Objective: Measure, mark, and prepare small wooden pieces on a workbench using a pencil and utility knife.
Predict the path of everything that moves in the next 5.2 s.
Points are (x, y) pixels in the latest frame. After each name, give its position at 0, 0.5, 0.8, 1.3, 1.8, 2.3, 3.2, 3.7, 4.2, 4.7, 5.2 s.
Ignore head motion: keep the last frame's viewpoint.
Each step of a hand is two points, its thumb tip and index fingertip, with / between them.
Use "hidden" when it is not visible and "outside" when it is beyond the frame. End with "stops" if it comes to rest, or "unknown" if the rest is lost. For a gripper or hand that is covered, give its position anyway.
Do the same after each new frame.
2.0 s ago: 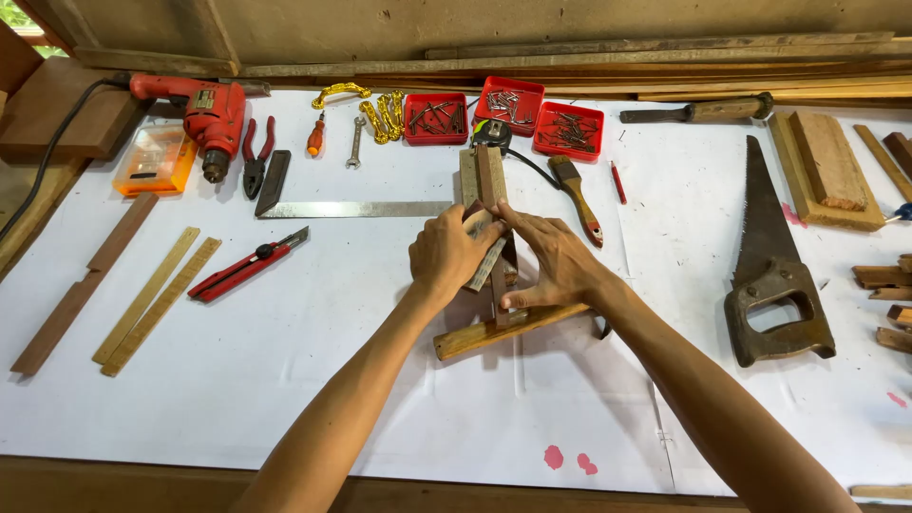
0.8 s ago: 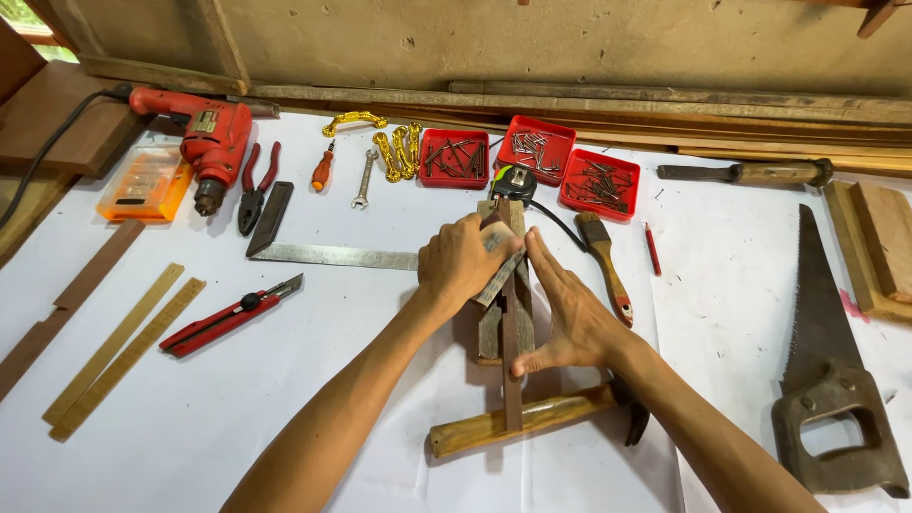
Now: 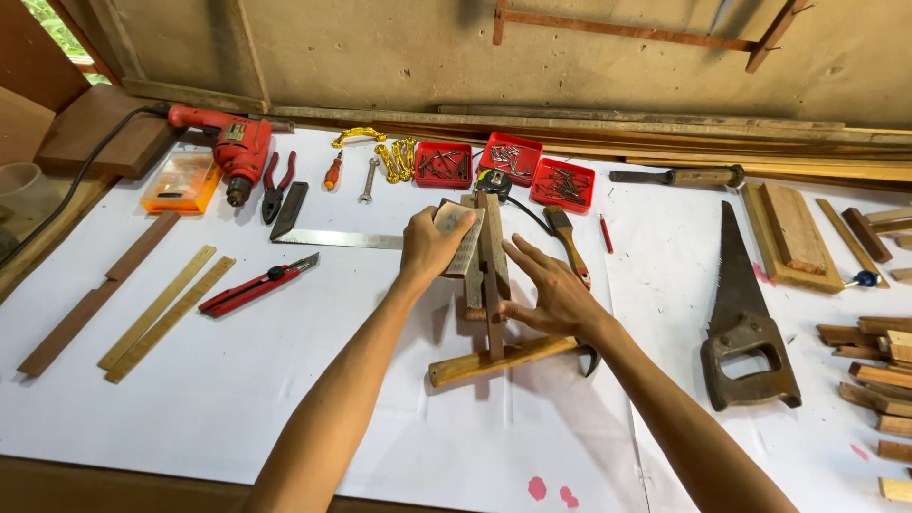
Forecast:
folded sandpaper: (459, 237) (459, 284) (465, 262) (468, 201) (473, 251) (474, 189) (475, 228) (476, 199) (476, 227) (480, 293) (487, 233)
dark notched wooden strip: (489, 275) (486, 269) (487, 267) (487, 273) (487, 267) (488, 258) (488, 268) (490, 268) (487, 310) (492, 317) (494, 319)
weathered wooden block: (482, 254) (482, 254) (482, 254) (482, 254) (482, 254) (482, 254) (482, 254) (487, 247) (484, 282) (489, 291) (495, 290)
claw hammer with wooden handle: (520, 355) (520, 355) (520, 355) (520, 355) (520, 355) (520, 355) (520, 355) (520, 355) (525, 364) (532, 369) (535, 370)
left hand: (474, 216)/(459, 223) (476, 264)/(450, 261) (487, 248)/(464, 241) (486, 187)/(458, 181) (493, 236)/(465, 231) (492, 174)/(460, 165) (492, 214)/(464, 208) (490, 182)/(465, 182) (495, 213)/(471, 213) (502, 278)/(472, 275) (505, 215)/(477, 211)
right hand: (498, 312)/(507, 239) (504, 328)/(505, 256) (491, 291)/(496, 228) (486, 263)/(498, 184) (484, 260)/(492, 202) (484, 254)/(510, 184) (488, 263)/(502, 195) (486, 259)/(502, 207) (485, 301)/(502, 243) (492, 314)/(508, 234) (493, 314)/(520, 233)

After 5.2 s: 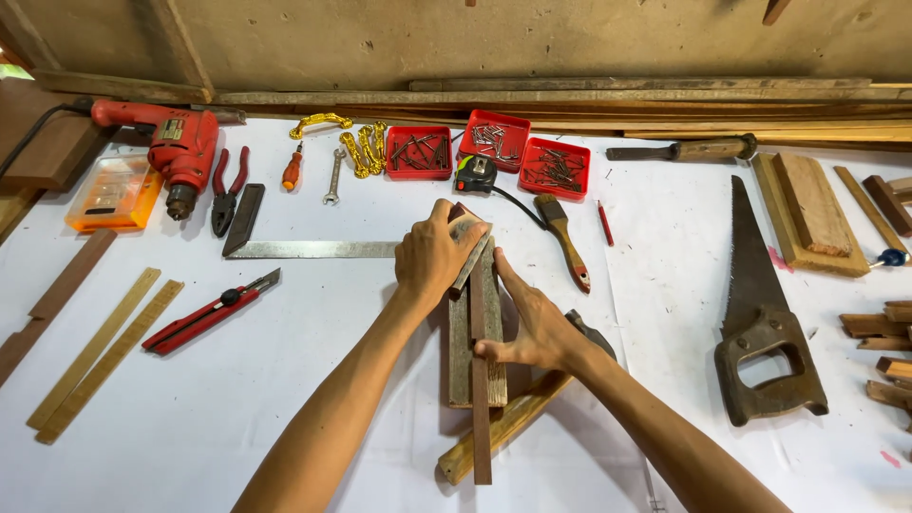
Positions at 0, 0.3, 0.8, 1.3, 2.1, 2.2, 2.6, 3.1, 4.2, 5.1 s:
folded sandpaper: (467, 247) (466, 293) (468, 290) (472, 261) (474, 271) (475, 251) (458, 246) (392, 340) (363, 347) (363, 347)
left hand: (487, 226)/(454, 221) (486, 271)/(450, 260) (491, 272)/(459, 260) (492, 243)/(458, 235) (493, 252)/(461, 243) (494, 234)/(461, 223) (465, 213)/(442, 212) (396, 309)/(377, 287) (478, 348)/(459, 341) (482, 355)/(461, 359)
right hand: (477, 351)/(505, 248) (477, 346)/(501, 243) (479, 350)/(501, 247) (479, 346)/(509, 245) (483, 353)/(509, 249) (485, 355)/(511, 248) (491, 355)/(513, 252) (441, 363)/(436, 298) (484, 347)/(464, 298) (486, 338)/(458, 304)

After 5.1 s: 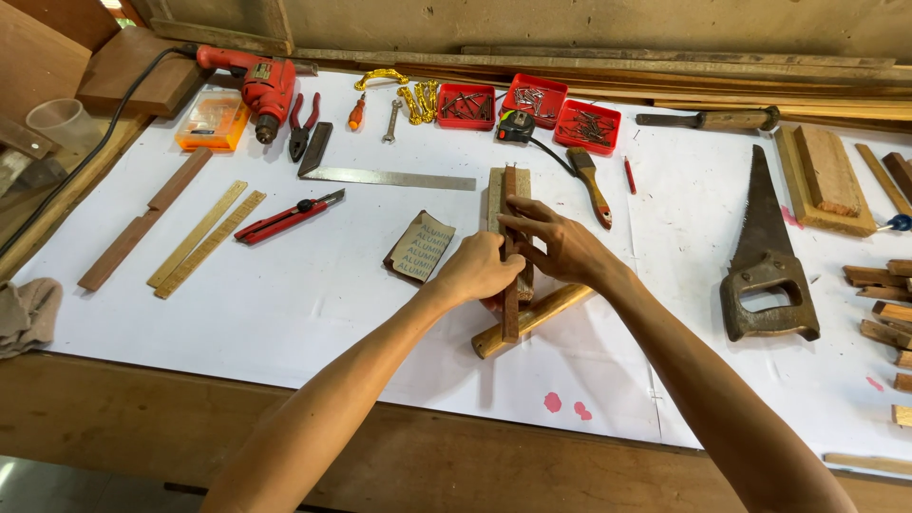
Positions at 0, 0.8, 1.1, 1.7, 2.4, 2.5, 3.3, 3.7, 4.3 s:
folded sandpaper: (420, 247) (420, 247) (418, 239) (417, 232) (470, 243) (475, 246) (503, 174) (500, 216) (504, 193)
left hand: (517, 261)/(498, 269) (438, 200)/(421, 183) (416, 215)/(394, 197) (414, 230)/(406, 207) (504, 234)/(465, 225) (509, 236)/(470, 227) (520, 157)/(491, 161) (520, 197)/(485, 196) (521, 175)/(490, 177)
right hand: (521, 251)/(500, 217) (465, 213)/(441, 181) (439, 224)/(398, 193) (425, 211)/(425, 203) (518, 266)/(522, 202) (516, 266)/(524, 193) (507, 267)/(534, 172) (504, 270)/(532, 178) (507, 269)/(536, 170)

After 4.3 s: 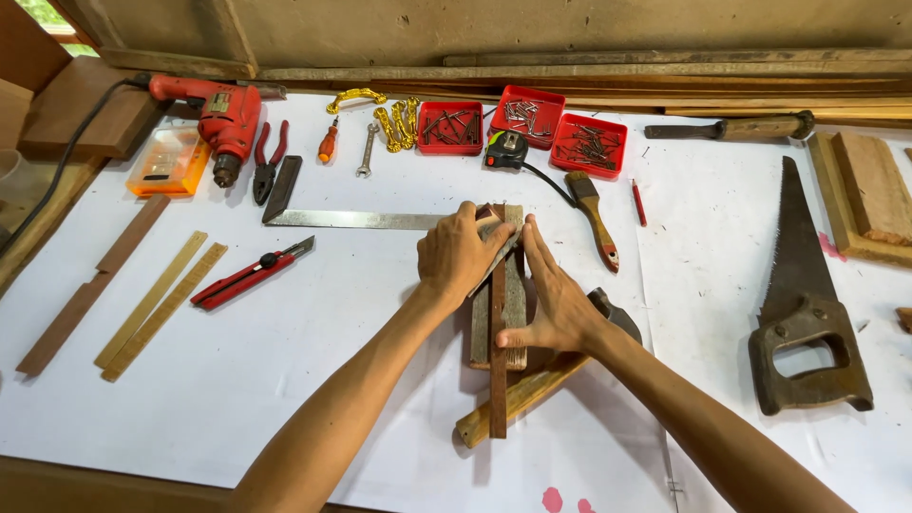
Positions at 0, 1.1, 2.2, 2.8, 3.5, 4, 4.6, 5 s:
folded sandpaper: (494, 247) (488, 285) (487, 315) (494, 211) (491, 310) (496, 243) (495, 242) (488, 305)
left hand: (514, 226)/(478, 225) (512, 264)/(471, 257) (512, 293)/(473, 289) (510, 194)/(476, 197) (511, 288)/(474, 280) (512, 222)/(477, 219) (514, 220)/(477, 221) (510, 285)/(470, 282)
right hand: (499, 347)/(532, 222) (497, 341)/(510, 231) (499, 343)/(514, 232) (495, 339)/(523, 220) (497, 338)/(503, 232) (497, 341)/(531, 217) (497, 335)/(532, 218) (498, 339)/(518, 229)

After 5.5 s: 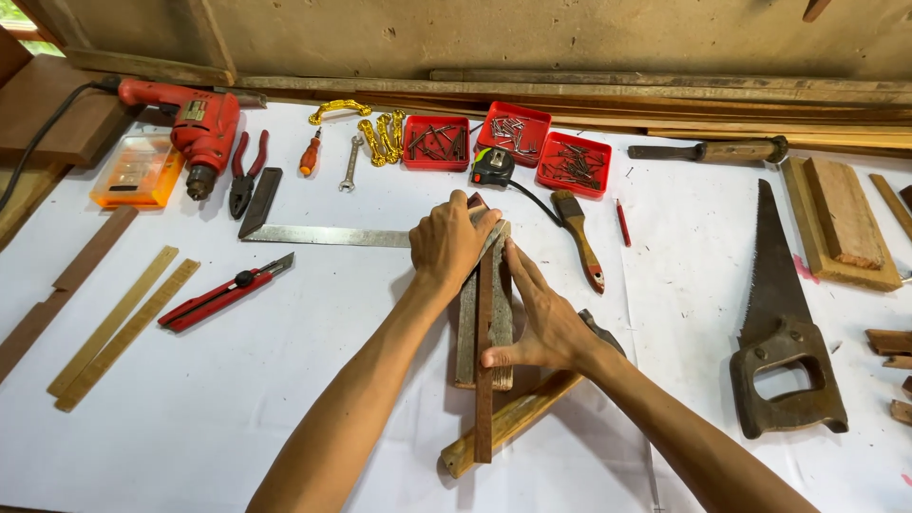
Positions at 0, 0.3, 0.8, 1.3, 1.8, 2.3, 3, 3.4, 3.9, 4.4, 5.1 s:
folded sandpaper: (486, 231) (481, 246) (474, 335) (480, 232) (479, 302) (488, 320) (691, 341) (669, 343) (672, 355) (677, 339) (677, 339)
paintbrush with wooden handle: (579, 239) (579, 239) (579, 239) (579, 239) (579, 239) (579, 239) (579, 239) (579, 239) (579, 239) (579, 239) (602, 225)
left hand: (500, 212)/(466, 215) (499, 230)/(466, 231) (497, 316)/(457, 313) (495, 213)/(460, 214) (496, 283)/(459, 280) (485, 289)/(475, 279) (680, 322)/(680, 285) (650, 320)/(652, 302) (665, 346)/(660, 340) (562, 205)/(562, 216) (579, 235)/(583, 206)
right hand: (485, 368)/(516, 240) (482, 372)/(516, 243) (487, 372)/(518, 246) (482, 374)/(512, 246) (481, 376)/(508, 255) (513, 350)/(512, 277) (728, 341)/(728, 305) (691, 343)/(688, 323) (685, 363)/(681, 333) (621, 265)/(617, 241) (612, 242)/(627, 244)

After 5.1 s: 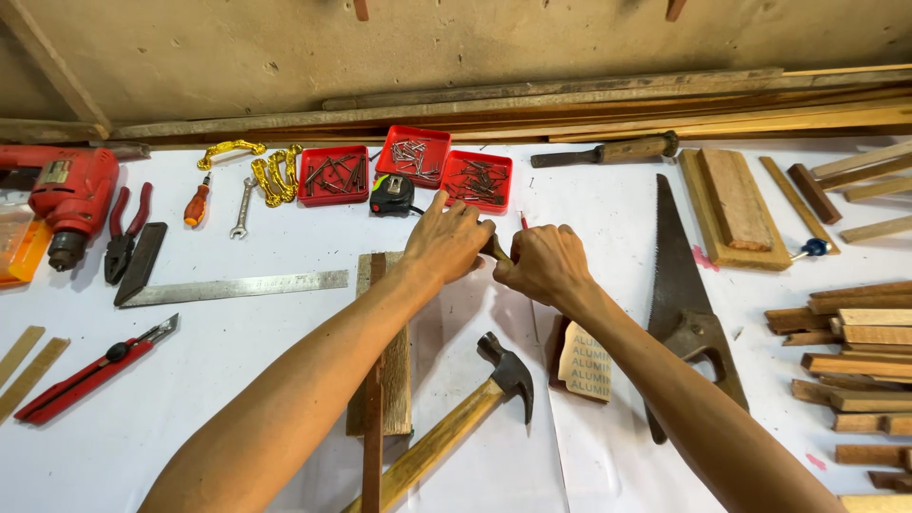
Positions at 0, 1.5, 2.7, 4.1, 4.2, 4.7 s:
dark notched wooden strip: (373, 385) (380, 381) (393, 372) stops
paintbrush with wooden handle: (497, 252) (321, 313) (329, 277) (322, 288) (324, 263) (307, 262)
left hand: (480, 264)/(479, 234) (354, 352)/(362, 330) (361, 302)/(364, 289) (351, 322)/(356, 311) (355, 291)/(359, 284) (348, 274)/(349, 265)
right hand: (506, 268)/(523, 267) (377, 419)/(371, 313) (384, 346)/(403, 242) (381, 344)/(400, 248) stops

